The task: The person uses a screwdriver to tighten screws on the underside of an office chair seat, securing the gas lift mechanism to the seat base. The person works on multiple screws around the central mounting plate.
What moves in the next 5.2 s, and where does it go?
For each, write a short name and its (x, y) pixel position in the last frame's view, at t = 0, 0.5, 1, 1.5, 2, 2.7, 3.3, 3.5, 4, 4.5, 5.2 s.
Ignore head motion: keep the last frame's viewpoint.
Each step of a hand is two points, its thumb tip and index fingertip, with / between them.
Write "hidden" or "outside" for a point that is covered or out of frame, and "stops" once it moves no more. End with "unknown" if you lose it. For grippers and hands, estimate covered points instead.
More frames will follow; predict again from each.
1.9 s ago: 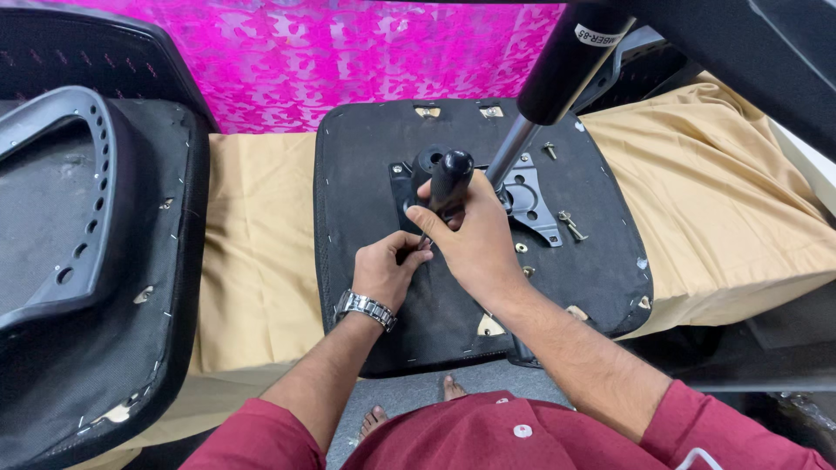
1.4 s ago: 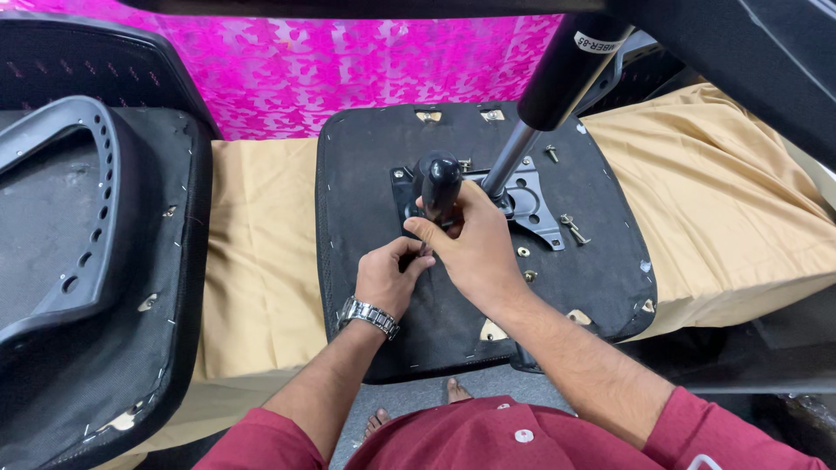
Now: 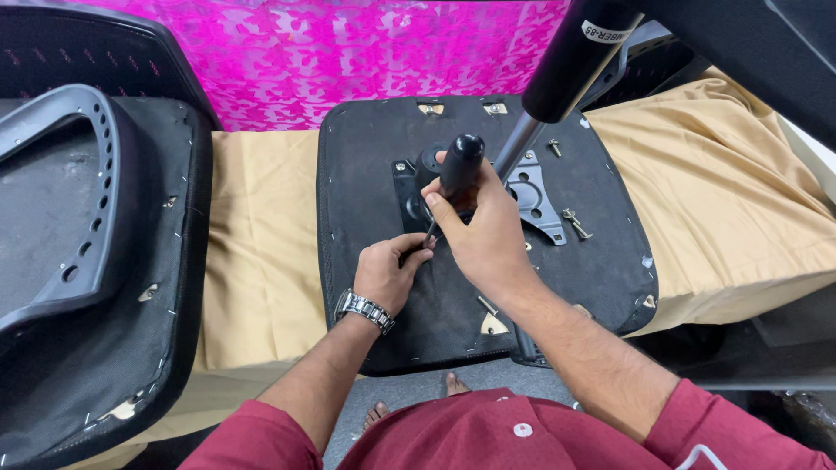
black-handled screwdriver: (453, 183) (442, 181) (450, 187) (434, 186) (447, 186) (448, 180) (450, 184) (455, 177) (447, 179) stops
right hand: (430, 195)/(440, 162) (425, 200)/(434, 174) (419, 204)/(433, 169) (416, 209)/(438, 189) (421, 211)/(435, 185) (425, 203)/(436, 170) (420, 210)/(431, 185) (431, 200)/(442, 148) (426, 202)/(434, 170) (424, 212)/(440, 188) (427, 207)/(433, 168)

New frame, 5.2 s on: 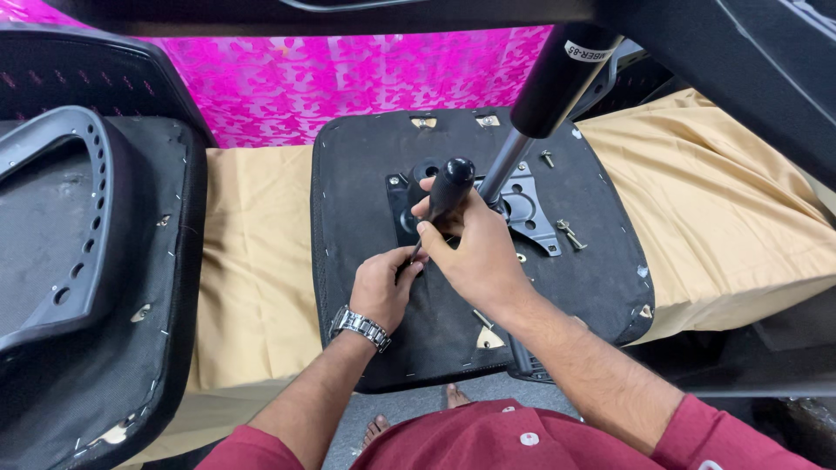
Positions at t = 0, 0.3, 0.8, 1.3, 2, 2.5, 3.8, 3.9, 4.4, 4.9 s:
right hand: (419, 225)/(424, 187) (415, 230)/(422, 194) (424, 225)/(435, 186) (428, 221)/(435, 188) (419, 232)/(432, 208) (427, 223)/(438, 185) (431, 224)/(440, 179) (427, 223)/(439, 181) (417, 229)/(432, 202) (416, 234)/(426, 200)

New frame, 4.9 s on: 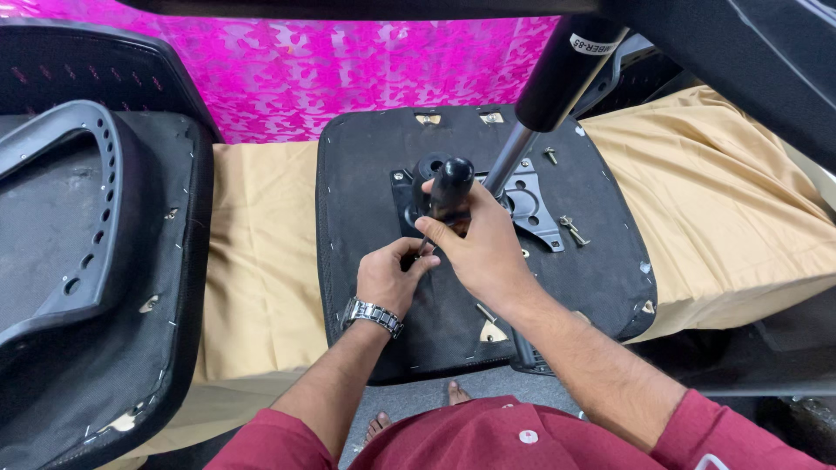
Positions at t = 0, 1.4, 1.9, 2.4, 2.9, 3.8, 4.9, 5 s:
black-handled screwdriver: (444, 200) (455, 191) (461, 195) (454, 203) (449, 192) (454, 192) (451, 194) (453, 187)
right hand: (421, 227)/(432, 193) (435, 215)/(440, 180) (430, 219)/(445, 182) (425, 229)/(438, 206) (429, 220)/(440, 189) (433, 218)/(440, 182) (422, 223)/(438, 186) (428, 212)/(447, 177)

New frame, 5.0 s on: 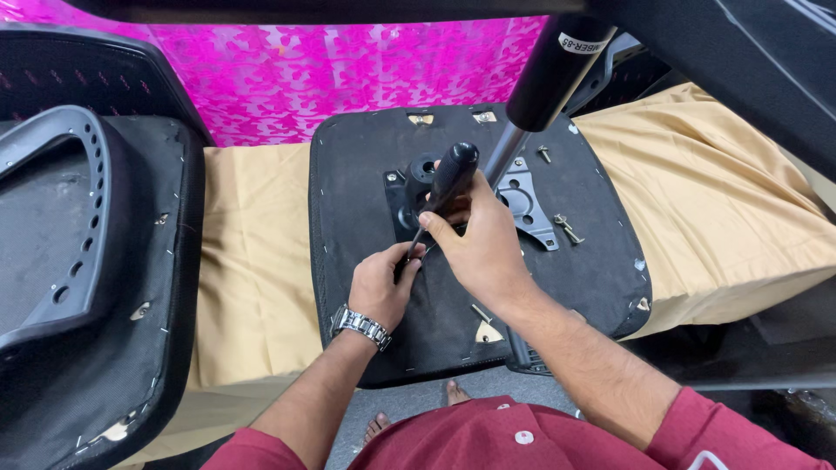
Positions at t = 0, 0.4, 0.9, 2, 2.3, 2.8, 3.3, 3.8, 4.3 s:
right hand: (420, 214)/(438, 179) (417, 219)/(428, 174) (423, 217)/(433, 185) (425, 217)/(436, 177) (423, 214)/(439, 189) (426, 221)/(432, 185) (428, 222)/(433, 185) (417, 224)/(432, 193) (422, 225)/(433, 200)

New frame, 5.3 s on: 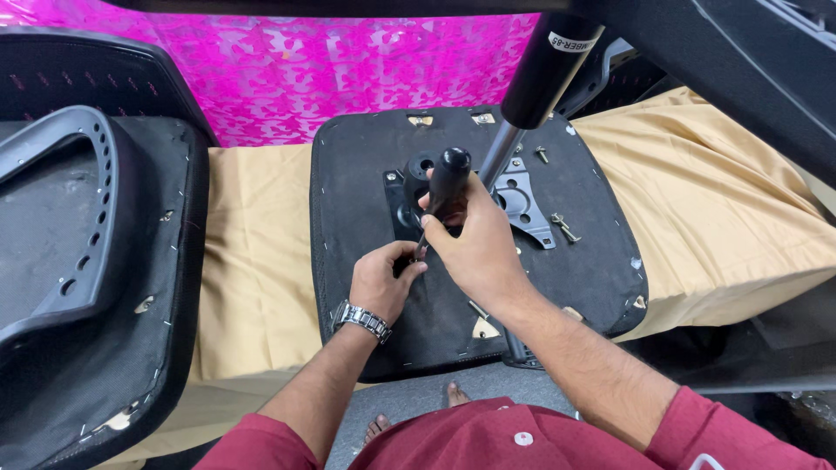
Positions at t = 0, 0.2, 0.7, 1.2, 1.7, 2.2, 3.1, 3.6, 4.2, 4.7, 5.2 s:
black-handled screwdriver: (443, 192) (440, 199) (437, 200) (426, 197) (439, 198) (442, 198) (435, 196) (438, 187) (440, 205) stops
right hand: (424, 219)/(430, 178) (413, 224)/(428, 196) (412, 228)/(425, 193) (411, 226)/(424, 196) (417, 225)/(424, 195) (420, 221)/(423, 184) (417, 222)/(435, 200) (422, 213)/(435, 181) (412, 227)/(425, 201) (414, 232)/(430, 209) (420, 231)/(435, 202)

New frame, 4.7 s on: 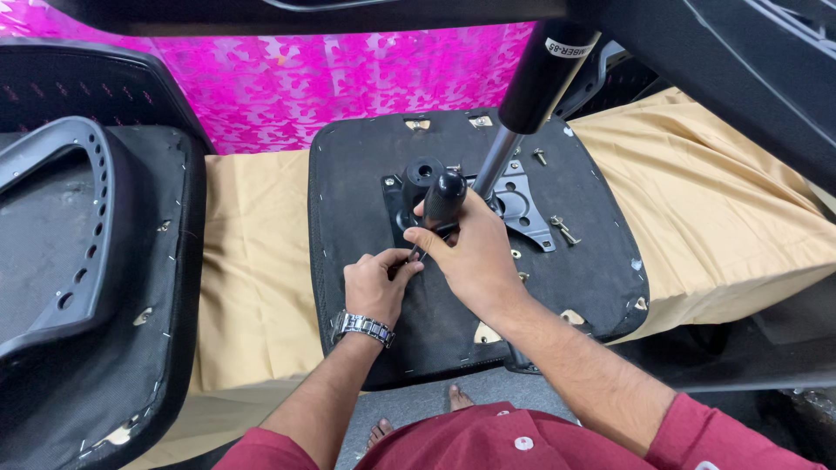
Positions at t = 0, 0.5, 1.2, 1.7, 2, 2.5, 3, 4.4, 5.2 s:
black-handled screwdriver: (439, 210) (442, 208) (438, 208) (439, 200) (429, 209) (437, 206) (442, 211) (555, 225) (519, 252)
small metal screw: hidden hidden hidden hidden hidden hidden (399, 265) (406, 271) (383, 277)
left hand: (421, 263)/(410, 252) (421, 264)/(414, 254) (426, 265)/(413, 254) (420, 262)/(409, 258) (421, 262)/(407, 255) (419, 264)/(405, 259) (417, 268)/(407, 257) (402, 296)/(402, 273) (384, 285)/(380, 271)
right hand: (411, 237)/(427, 214) (417, 236)/(432, 207) (411, 237)/(426, 212) (419, 226)/(427, 199) (408, 236)/(420, 212) (418, 230)/(429, 201) (418, 233)/(432, 195) (547, 222)/(564, 200) (506, 245)/(505, 241)

